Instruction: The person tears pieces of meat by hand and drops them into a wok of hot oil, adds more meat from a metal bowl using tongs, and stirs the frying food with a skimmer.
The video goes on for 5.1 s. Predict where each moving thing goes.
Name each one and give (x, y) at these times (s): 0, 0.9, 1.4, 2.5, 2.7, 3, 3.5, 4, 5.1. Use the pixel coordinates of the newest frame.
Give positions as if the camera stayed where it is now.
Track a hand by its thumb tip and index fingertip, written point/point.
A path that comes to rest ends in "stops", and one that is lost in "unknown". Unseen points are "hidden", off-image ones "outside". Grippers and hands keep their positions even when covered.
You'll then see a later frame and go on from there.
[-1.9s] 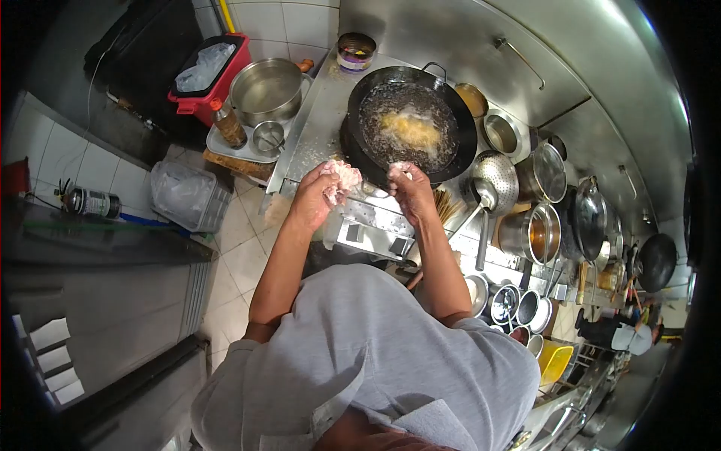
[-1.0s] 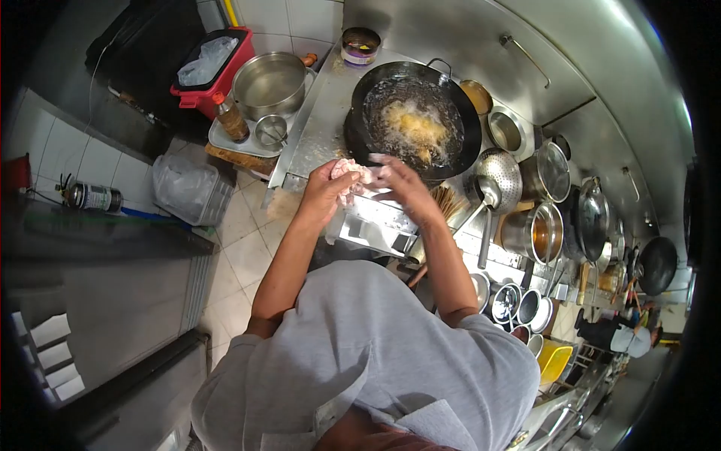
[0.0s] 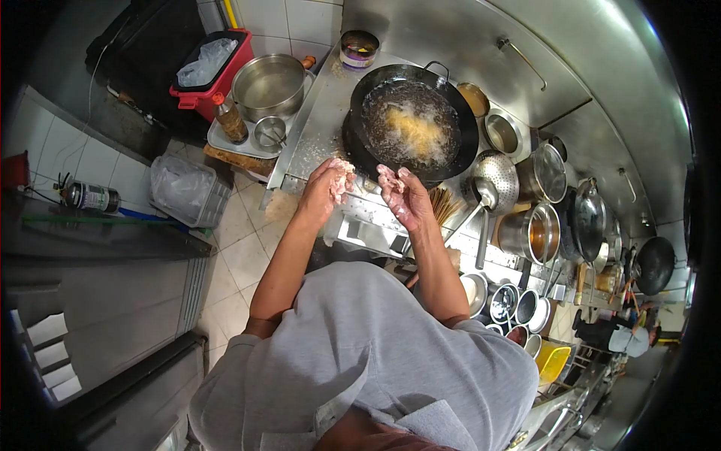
handful of floured raw meat: (341, 176) (350, 176) (360, 172) (356, 174) (365, 175) (371, 180) (407, 171) (391, 168) hidden
left hand: (336, 169)/(345, 166) (342, 170)/(351, 164) (354, 175)/(356, 163) (350, 175)/(351, 164) (348, 174)/(350, 164) (342, 169)/(345, 161) (319, 158)/(330, 157) (304, 159)/(315, 163) (317, 176)/(318, 164)
right hand: (400, 174)/(398, 172) (449, 143)/(459, 136) (380, 170)/(377, 149) (362, 168)/(360, 172) (370, 167)/(365, 169) (377, 172)/(370, 172) (415, 154)/(410, 161) (400, 140)/(391, 151) (339, 156)/(323, 164)

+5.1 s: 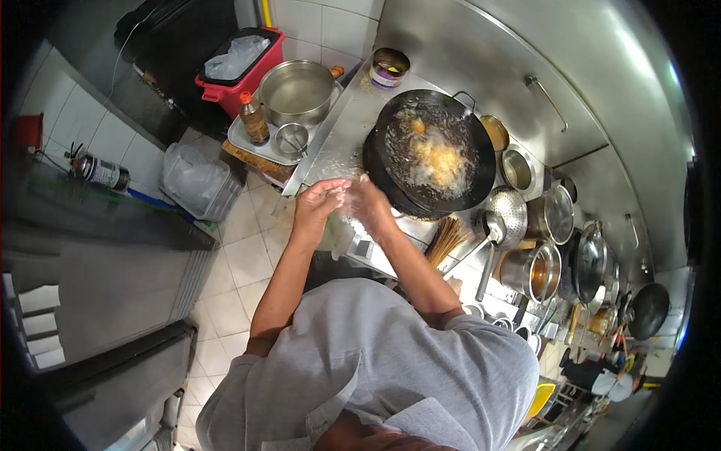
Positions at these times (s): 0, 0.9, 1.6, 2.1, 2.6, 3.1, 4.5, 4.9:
long steel ladle with wooden grip: (496, 228) (496, 228) (498, 233) (500, 231) (568, 180) (581, 159) (552, 172) (532, 175)
left hand: (340, 195)/(342, 184) (280, 196)/(290, 188) (288, 197)/(296, 196) (278, 209)/(286, 208) (318, 225)/(321, 224) (387, 226)/(387, 225) (406, 235)/(404, 233) (447, 246)/(447, 245)
right hand: (363, 177)/(345, 183) (397, 135)/(404, 132) (434, 295)/(450, 295) (442, 285)/(463, 281) (514, 235)/(532, 232) (543, 229)/(554, 222) (526, 214)/(532, 212) (530, 194)/(533, 198)

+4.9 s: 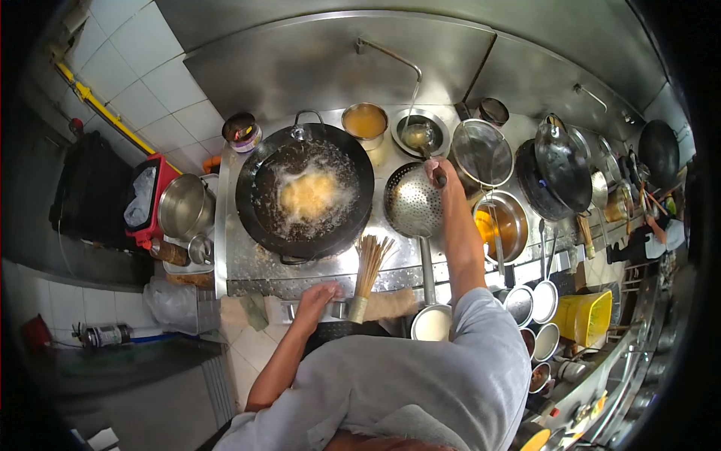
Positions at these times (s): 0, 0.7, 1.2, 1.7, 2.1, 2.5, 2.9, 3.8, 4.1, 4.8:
long steel ladle with wooden grip: (418, 138) (424, 176) (452, 193) (445, 191) (433, 194) (428, 200) (439, 176) (435, 138) (441, 135) (429, 157)
left hand: (332, 288)/(337, 285) (405, 205)/(407, 206) (405, 203)/(407, 201) (410, 219)/(409, 220) (399, 216)/(398, 223) (388, 248)/(396, 257) (398, 246)/(398, 247) (430, 156)/(427, 159) (420, 158)/(418, 165) (379, 242)/(378, 218)
right hand: (430, 157)/(435, 161) (463, 265)/(464, 264) (469, 310)/(466, 286) (459, 306)/(461, 283) (430, 272)/(431, 272) (415, 262)/(406, 259) (443, 275)/(435, 270) (460, 279)/(454, 276) (452, 247)/(447, 245) (429, 185)/(429, 186)

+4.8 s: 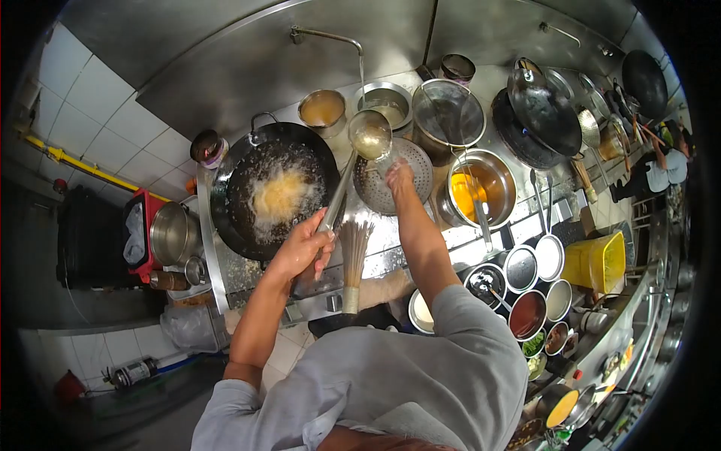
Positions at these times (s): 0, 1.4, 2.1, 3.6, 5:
long steel ladle with wooden grip: (371, 134) (384, 113) (377, 118) (397, 189) (395, 193)
left hand: (333, 236)/(332, 210) (385, 134)/(384, 137) (342, 199)/(345, 194) (387, 309)/(388, 292) (304, 332)/(316, 329)
right hand: (399, 159)/(399, 159) (411, 182)/(406, 186) (399, 157)/(399, 156) (380, 268)/(379, 267) (296, 351)/(297, 345)

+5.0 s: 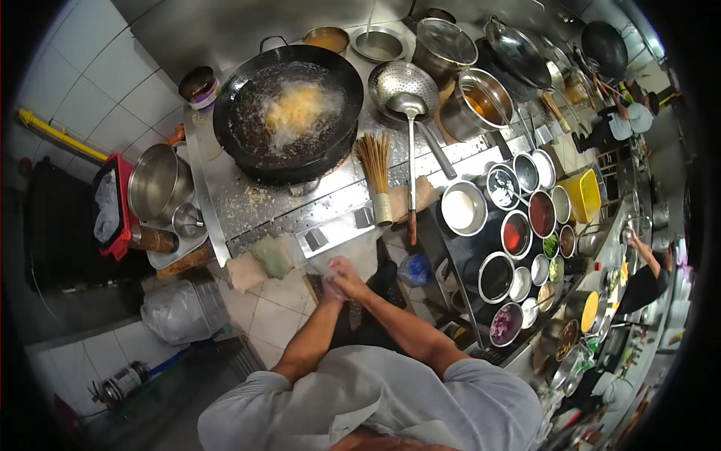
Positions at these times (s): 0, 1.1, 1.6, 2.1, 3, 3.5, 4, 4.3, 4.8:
gray hand towel: (327, 271) (357, 250) (343, 261) hidden hidden hidden hidden hidden hidden
left hand: (329, 265)/(342, 260) (340, 251)/(353, 246) (339, 263)/(334, 262) (286, 332)/(286, 335) (310, 353)/(306, 356) (304, 345)/(306, 351) (302, 344)/(304, 349) (302, 352)/(303, 361) (302, 341)/(302, 346)
right hand: (330, 283)/(329, 277) (348, 253)/(354, 248) (369, 258)/(369, 266) (416, 205)/(406, 208) (410, 206)/(399, 218) (409, 208)/(398, 222) (415, 205)/(403, 215) (412, 204)/(402, 212) (404, 212)/(391, 220)

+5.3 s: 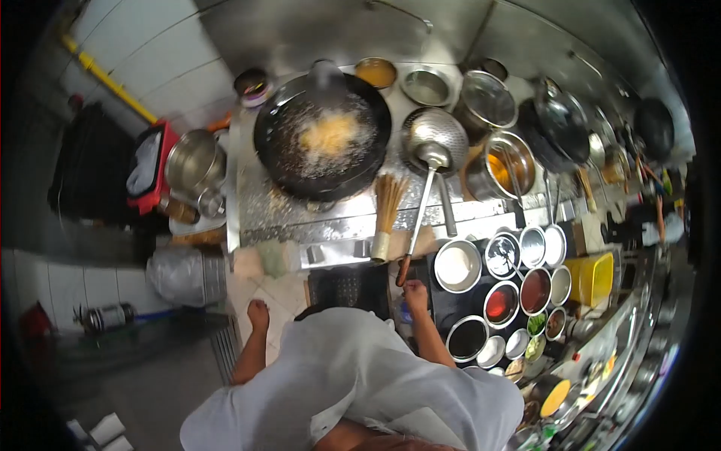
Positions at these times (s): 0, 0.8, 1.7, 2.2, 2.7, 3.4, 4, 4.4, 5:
wire mesh skimmer: (489, 99) (490, 99) (371, 97) (338, 132) (311, 127) (322, 110) (366, 84) (338, 108) (319, 134)
left hand: (261, 300)/(263, 303) (272, 309)/(274, 314) (268, 309)/(268, 309) (277, 262)/(259, 256) stops
right hand: (406, 280)/(406, 283) (511, 172)/(506, 176) (418, 192)/(412, 164) (379, 210)/(375, 190) (350, 212)/(347, 190) (370, 206)/(366, 183) (412, 182)/(406, 157) (382, 188)/(377, 167) (367, 211)/(360, 192)

